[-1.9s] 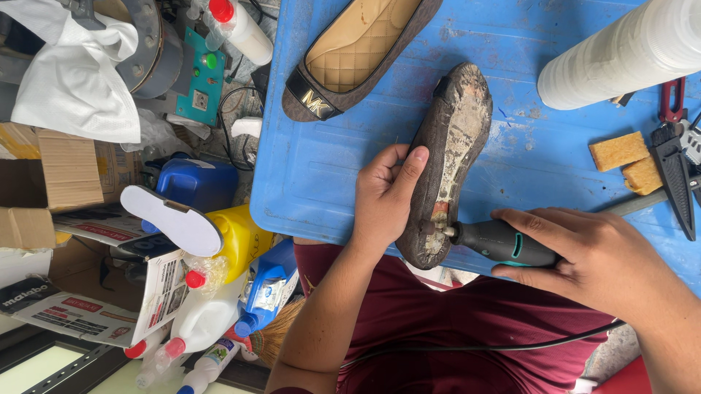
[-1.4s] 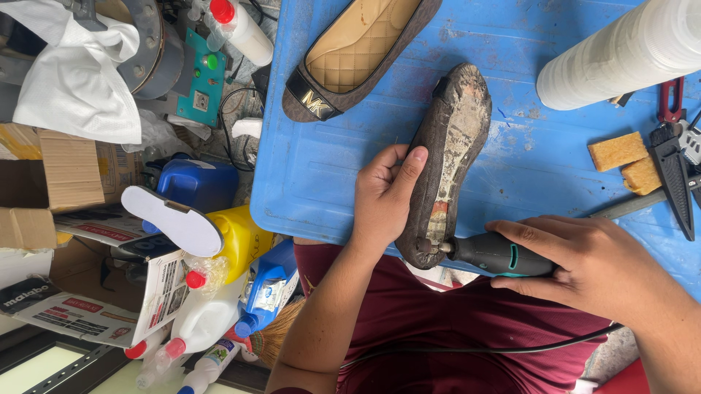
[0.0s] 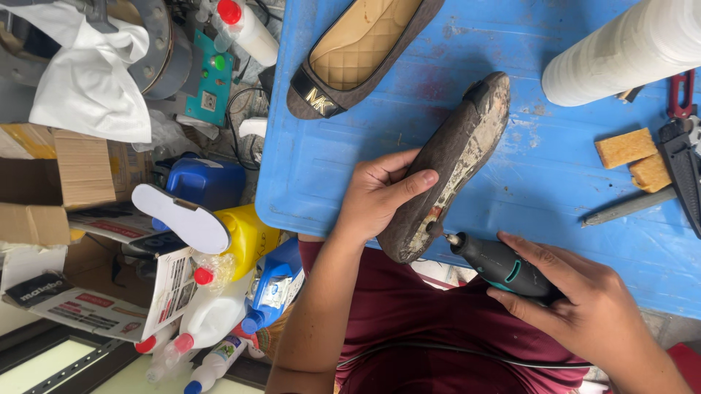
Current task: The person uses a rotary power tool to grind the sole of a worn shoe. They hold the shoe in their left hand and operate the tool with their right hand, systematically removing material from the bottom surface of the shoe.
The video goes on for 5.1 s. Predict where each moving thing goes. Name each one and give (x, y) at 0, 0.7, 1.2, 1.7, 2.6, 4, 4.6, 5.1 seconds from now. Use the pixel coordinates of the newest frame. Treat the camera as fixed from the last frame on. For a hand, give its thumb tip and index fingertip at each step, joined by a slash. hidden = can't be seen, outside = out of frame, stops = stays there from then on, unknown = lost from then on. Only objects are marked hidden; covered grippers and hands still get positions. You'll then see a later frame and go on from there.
brown flat shoe with worn sole: (451, 166) (450, 165) (450, 164) (450, 166) (450, 166) (438, 233) (436, 225) (439, 226)
black and teal rotary tool: (504, 268) (499, 255) (492, 257) (490, 262) (495, 264) (488, 319) (476, 312) (476, 318)
left hand: (431, 175)/(437, 151) (424, 165)/(434, 147) (424, 163)/(434, 146) (423, 164)/(433, 147) (422, 162)/(431, 144) (391, 241)/(398, 227) (383, 233)/(393, 221) (387, 236)/(397, 223)
right hand: (497, 299)/(506, 236) (493, 287)/(500, 224) (485, 287)/(490, 222) (486, 292)/(489, 227) (486, 295)/(491, 230) (476, 351)/(483, 286) (463, 347)/(470, 278) (466, 351)/(472, 284)

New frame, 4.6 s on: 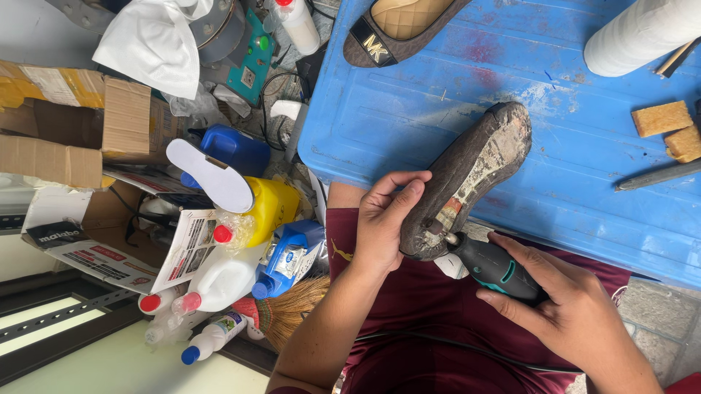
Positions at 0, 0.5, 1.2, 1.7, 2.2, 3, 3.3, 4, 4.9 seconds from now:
brown flat shoe with worn sole: (467, 181) (469, 182) (469, 181) (468, 183) (450, 163) (474, 166) stops
black and teal rotary tool: (498, 269) (499, 274) (499, 272) (496, 271) (542, 263) (506, 246) (502, 243) (500, 244) (496, 246)
left hand: (415, 186)/(424, 177) (418, 189)/(428, 179) (420, 190)/(429, 179) (419, 191)/(428, 180) (375, 205)/(384, 165) (401, 182)/(408, 181) stops
right hand: (483, 302)/(495, 237) (486, 307)/(496, 242) (489, 305)/(496, 243) (488, 303)/(497, 243) (523, 293)/(546, 234) (489, 276)/(506, 211) (485, 276)/(501, 209) stops

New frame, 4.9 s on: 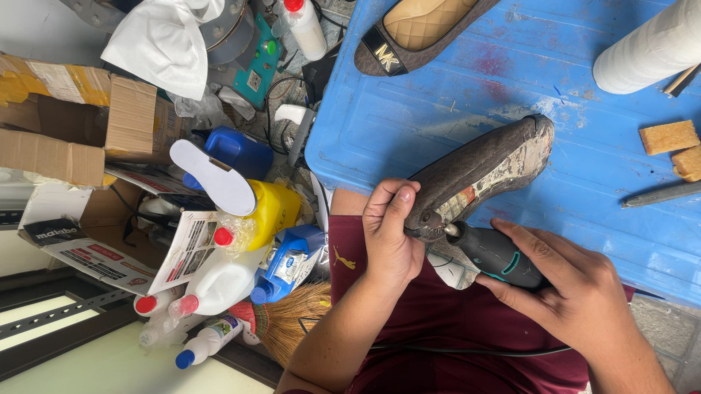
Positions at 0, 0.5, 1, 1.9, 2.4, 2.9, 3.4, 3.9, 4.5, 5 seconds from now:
brown flat shoe with worn sole: (479, 175) (430, 242) (433, 243) (434, 247) (433, 246) (432, 246) (431, 245) (441, 252) (454, 189) (484, 165)
black and teal rotary tool: (499, 256) (551, 301) (485, 279) (483, 276) (482, 278) (481, 275) (480, 278) (489, 294) (538, 289) (502, 257)
left hand: (404, 189)/(409, 190) (362, 219)/(380, 198) (397, 199)/(399, 201) (406, 205)/(402, 212) (407, 205)/(402, 213) (407, 208)/(403, 214) (407, 208)/(403, 216) (406, 219)/(396, 226) (374, 204)/(374, 183) (410, 190)/(405, 192)
right hand: (486, 285)/(503, 221) (532, 334)/(548, 262) (472, 311)/(480, 255) (468, 304)/(482, 249) (466, 305)/(482, 250) (466, 304)/(482, 249) (465, 307)/(481, 250) (478, 325)/(491, 268) (521, 318)/(548, 257) (486, 285)/(506, 229)

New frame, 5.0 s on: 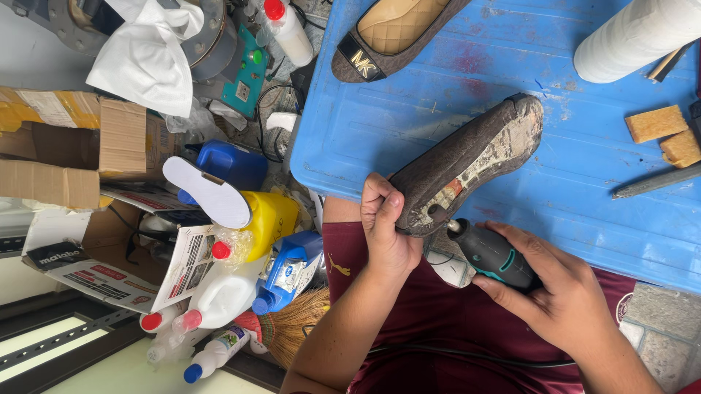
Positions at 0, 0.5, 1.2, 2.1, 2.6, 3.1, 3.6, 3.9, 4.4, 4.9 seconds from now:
brown flat shoe with worn sole: (468, 163) (467, 165) (467, 168) (468, 166) (452, 143) (410, 171) (417, 222) (431, 237) (429, 243) (428, 243)
black and teal rotary tool: (493, 255) (489, 254) (485, 261) (481, 264) (526, 263) (570, 270) (532, 263) (496, 261) (482, 258) (481, 259)
left hand: (396, 193)/(392, 195) (399, 200)/(393, 200) (400, 203)/(395, 206) (398, 201)/(392, 202) (402, 207)/(390, 185) (344, 221)/(333, 169) (367, 172)/(376, 154) (392, 200)/(391, 181) (395, 206)/(393, 191) (395, 207)/(393, 192)
right hand: (479, 284)/(495, 226) (474, 282)/(496, 224) (469, 285)/(491, 227) (467, 288)/(485, 231) (507, 287)/(530, 234) (550, 295)/(575, 240) (516, 291)/(534, 238) (482, 291)/(497, 237) (465, 285)/(479, 234) (464, 286)/(479, 234)

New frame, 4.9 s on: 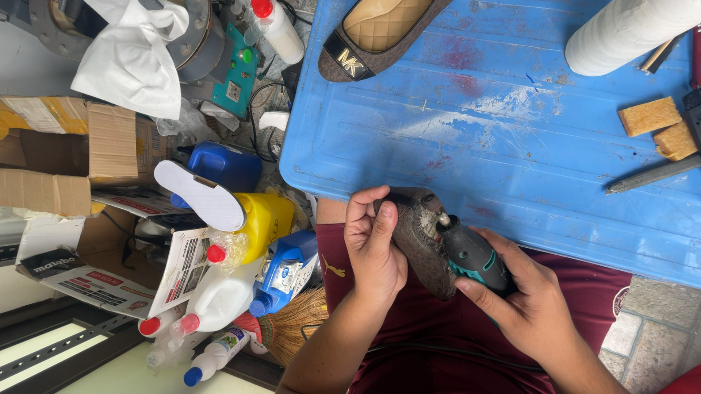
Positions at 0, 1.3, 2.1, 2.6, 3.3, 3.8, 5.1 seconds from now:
brown flat shoe with worn sole: (422, 243) (421, 244) (423, 248) (423, 250) (420, 255) (442, 263) (438, 239)
black and teal rotary tool: (475, 257) (474, 260) (478, 261) (476, 264) (515, 268) (524, 266) (504, 245)
left hand: (386, 207)/(384, 192) (389, 207)/(386, 192) (386, 203)/(385, 189) (391, 204)/(390, 190) (392, 190)/(400, 187) (428, 210)/(425, 191) (417, 184)/(425, 162)
right hand: (459, 285)/(474, 232) (457, 287)/(473, 232) (462, 289)/(479, 235) (458, 290)/(478, 234) (493, 294)/(509, 241) (497, 291)/(509, 254) (481, 270)/(503, 220)

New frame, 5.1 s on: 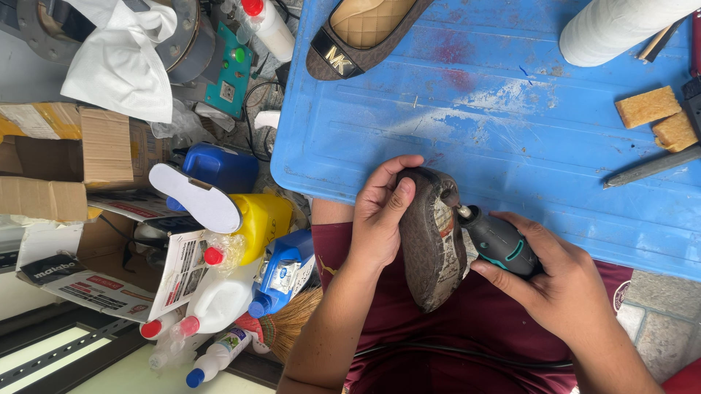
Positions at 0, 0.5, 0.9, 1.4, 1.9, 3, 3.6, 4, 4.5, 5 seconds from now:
left hand: (410, 183)/(418, 160) (413, 185)/(420, 161) (413, 184)/(419, 162) (413, 184)/(420, 161) (411, 183)/(420, 161) (411, 182)/(420, 160) (412, 183)/(420, 161) (407, 176)/(421, 166) (410, 166)/(430, 163) (409, 166)/(423, 165)

